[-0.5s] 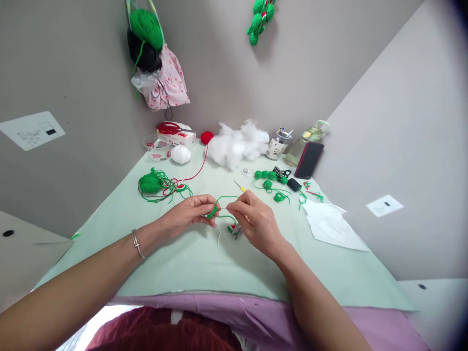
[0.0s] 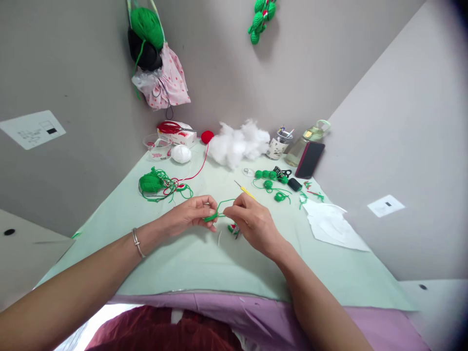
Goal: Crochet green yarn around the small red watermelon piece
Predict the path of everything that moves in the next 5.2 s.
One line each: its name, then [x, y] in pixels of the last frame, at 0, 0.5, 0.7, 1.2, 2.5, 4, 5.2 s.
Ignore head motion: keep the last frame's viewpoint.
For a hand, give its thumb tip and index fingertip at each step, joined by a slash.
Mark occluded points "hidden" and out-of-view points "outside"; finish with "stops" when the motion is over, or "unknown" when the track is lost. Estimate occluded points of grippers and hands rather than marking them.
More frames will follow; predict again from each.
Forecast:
small green crocheted piece with yarn tail: [211, 216] [214, 205] [213, 206] [216, 211] [215, 222] [214, 204] [212, 204]
small thread snips: [238, 232] [238, 232] [238, 232] [238, 232] hidden [242, 227] [226, 207]
left hand: [219, 211]/[215, 213] [220, 210]/[218, 204] [221, 211]/[220, 209] [222, 216]/[222, 216] [227, 230]/[226, 231] [219, 207]/[218, 206] [219, 210]/[223, 202]
right hand: [234, 211]/[225, 218] [232, 206]/[227, 210] [232, 209]/[223, 210] [229, 212]/[226, 216] [219, 221]/[221, 224] [249, 212]/[245, 205] [231, 210]/[230, 213]

